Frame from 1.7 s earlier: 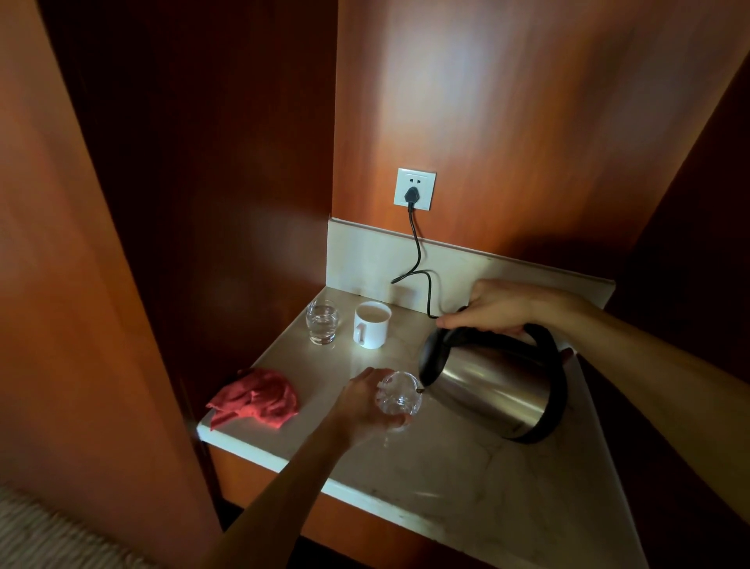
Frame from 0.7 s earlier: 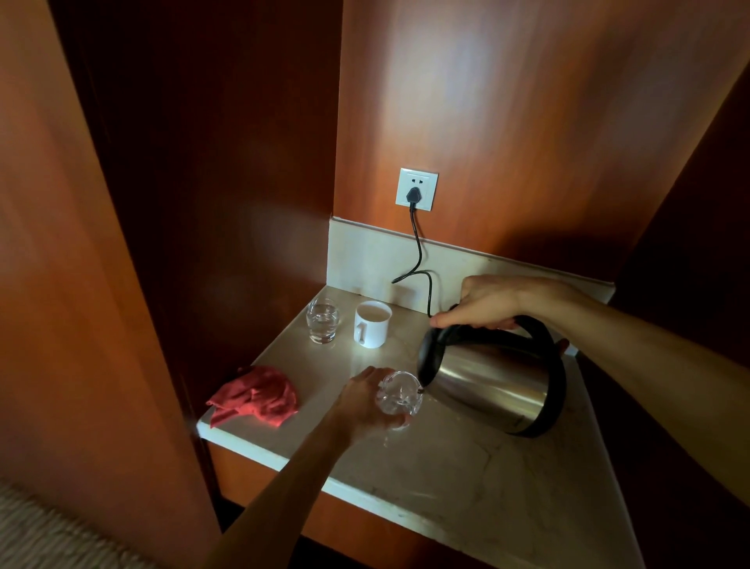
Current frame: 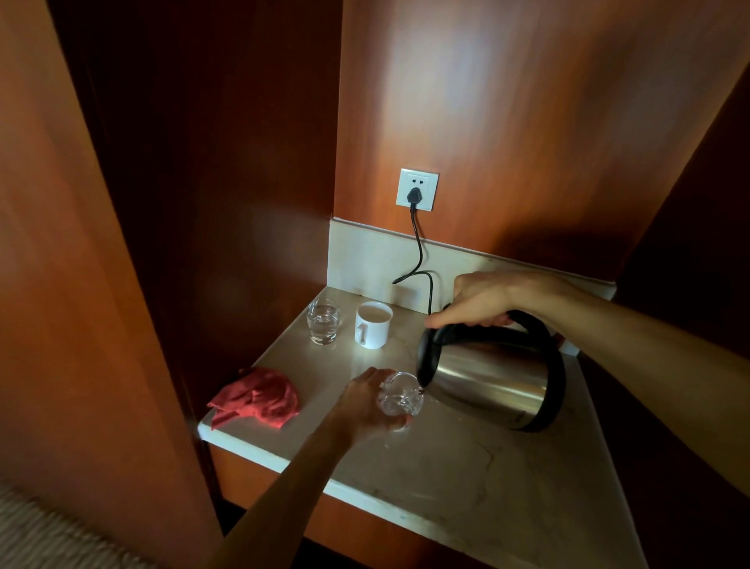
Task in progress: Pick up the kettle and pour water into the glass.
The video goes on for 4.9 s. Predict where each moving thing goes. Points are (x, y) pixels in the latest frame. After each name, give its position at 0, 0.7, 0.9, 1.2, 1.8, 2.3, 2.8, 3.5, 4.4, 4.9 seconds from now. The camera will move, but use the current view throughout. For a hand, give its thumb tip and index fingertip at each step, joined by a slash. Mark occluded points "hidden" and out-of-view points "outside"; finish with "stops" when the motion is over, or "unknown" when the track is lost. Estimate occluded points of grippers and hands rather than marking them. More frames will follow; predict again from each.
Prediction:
stainless steel kettle: (491, 374) (489, 372) (488, 371) (486, 368) (481, 364) (480, 363) (481, 364) (495, 381) (478, 360) (489, 372)
right hand: (427, 323)/(473, 320) (422, 323)/(466, 317) (420, 323)/(463, 317) (419, 323)/(456, 314) (411, 324)/(448, 314) (411, 323)/(447, 313) (412, 325)/(450, 313) (437, 323)/(492, 328) (412, 323)/(445, 311) (426, 321)/(474, 318)

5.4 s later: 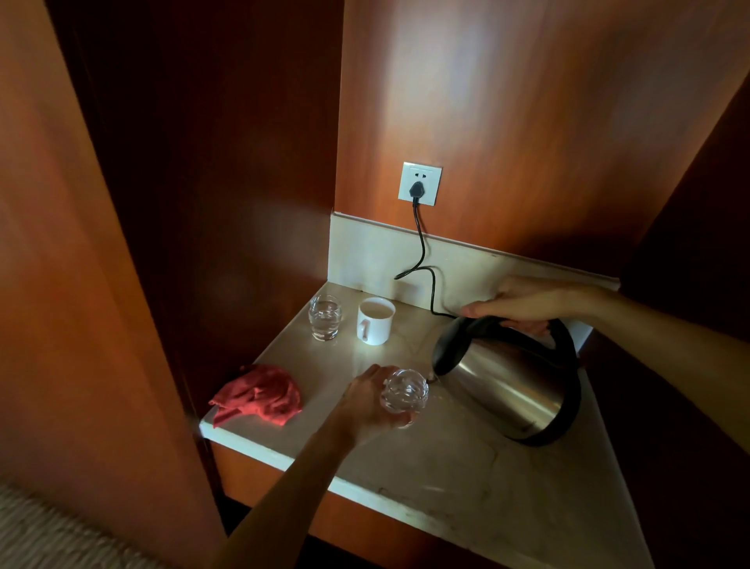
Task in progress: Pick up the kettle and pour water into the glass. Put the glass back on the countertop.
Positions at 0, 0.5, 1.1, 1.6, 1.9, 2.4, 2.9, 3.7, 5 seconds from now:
stainless steel kettle: (507, 378) (507, 382) (489, 323) stops
clear drinking glass: (403, 393) (403, 393) (402, 395) (401, 394) (401, 393) (403, 394) (419, 353) (424, 318) (422, 327)
left hand: (415, 423)/(403, 371) (416, 423)/(404, 374) (418, 425)/(406, 372) (417, 423)/(402, 373) (419, 424)/(403, 373) (419, 424)/(406, 372) (441, 372)/(420, 336) (442, 326)/(417, 307) (413, 328)/(403, 321)
right hand: (457, 310)/(502, 324) (460, 314)/(508, 327) (528, 276)/(531, 311) (536, 296)/(533, 325) (539, 300)/(537, 331) (533, 299)/(525, 332) (534, 298)/(533, 338) (538, 298)/(524, 333) (521, 284)/(527, 285)

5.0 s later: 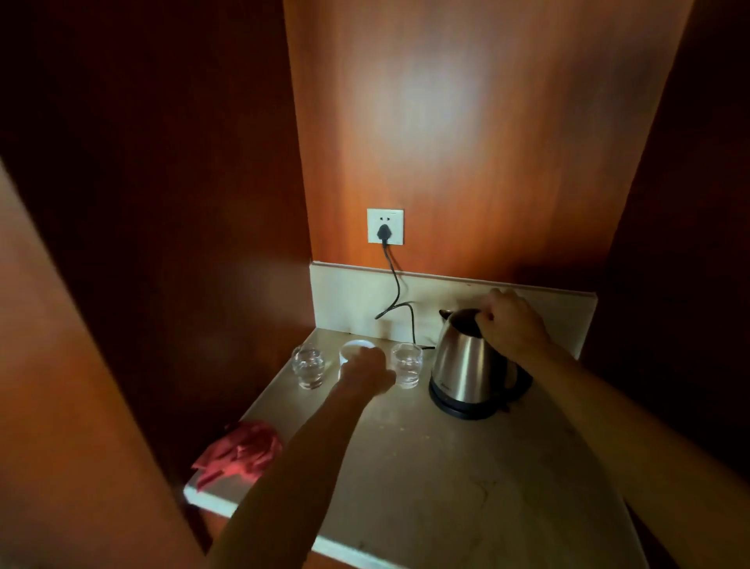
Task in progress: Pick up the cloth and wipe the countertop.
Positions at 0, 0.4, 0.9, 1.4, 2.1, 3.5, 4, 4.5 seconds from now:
red cloth: (238, 452) (238, 452) (259, 435) (294, 433) (289, 411) (381, 456) (411, 432) (342, 449)
left hand: (386, 370)/(378, 363) (249, 456)/(239, 426) (264, 436)/(259, 421) (292, 470)/(289, 434) (293, 427)/(286, 411) (383, 489)/(388, 451) (420, 456)/(418, 425) (339, 473)/(337, 449)
right hand: (483, 314)/(490, 314) (284, 436)/(281, 417) (272, 443)/(254, 423) (299, 464)/(295, 434) (298, 424)/(291, 405) (397, 490)/(393, 459) (435, 466)/(430, 437) (350, 474)/(345, 445)

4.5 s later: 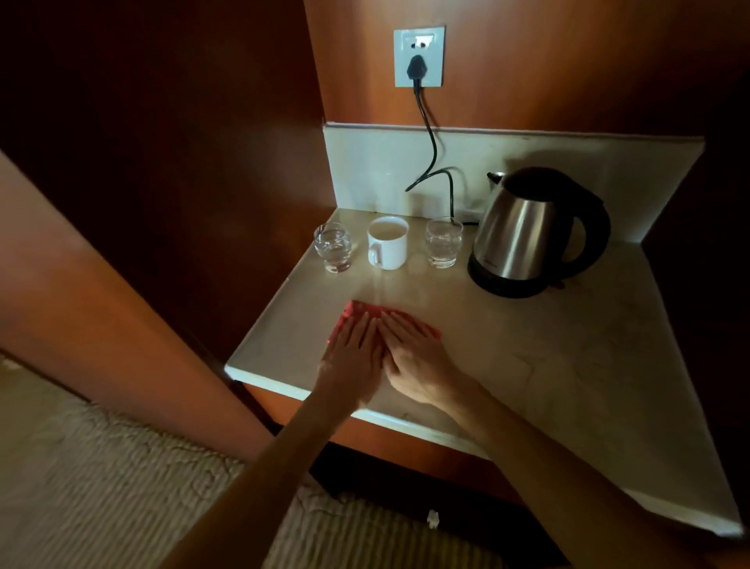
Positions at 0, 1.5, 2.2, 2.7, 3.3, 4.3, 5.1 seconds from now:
red cloth: (380, 327) (412, 345) (350, 301) (335, 286) (361, 308) (422, 328) (408, 347)
left hand: (378, 350)/(374, 328) (422, 375)/(417, 348) (346, 323)/(341, 316) (338, 301)/(328, 291) (358, 336)/(358, 323) (428, 365)/(427, 346) (411, 376)/(410, 348)
right hand: (390, 351)/(382, 323) (432, 377)/(420, 348) (359, 314)/(349, 289) (343, 295)/(330, 272) (373, 325)/(363, 301) (443, 355)/(432, 326) (426, 375)/(411, 348)

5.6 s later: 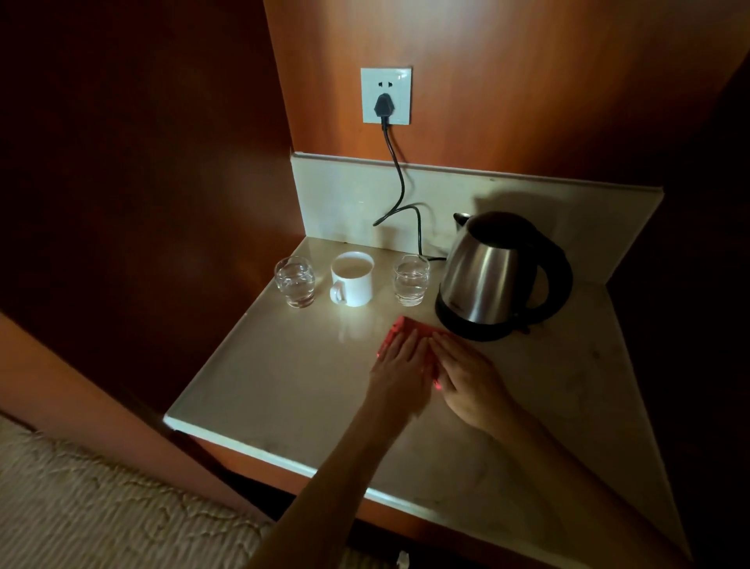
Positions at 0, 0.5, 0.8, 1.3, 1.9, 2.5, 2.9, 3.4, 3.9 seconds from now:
red cloth: (421, 345) (424, 351) (427, 397) (407, 389) (372, 395) (251, 363) (248, 353) (251, 349) (238, 352)
left hand: (429, 368)/(427, 343) (429, 373)/(429, 344) (426, 426)/(426, 395) (407, 426)/(408, 394) (372, 423)/(372, 390) (239, 387)/(243, 366) (241, 372)/(244, 347) (241, 376)/(245, 341) (254, 380)/(250, 366)
right hand: (446, 382)/(439, 351) (442, 383)/(438, 352) (435, 437)/(431, 402) (415, 427)/(412, 392) (383, 437)/(377, 398) (249, 385)/(251, 356) (246, 371)/(245, 338) (244, 367)/(235, 328) (262, 380)/(258, 343)

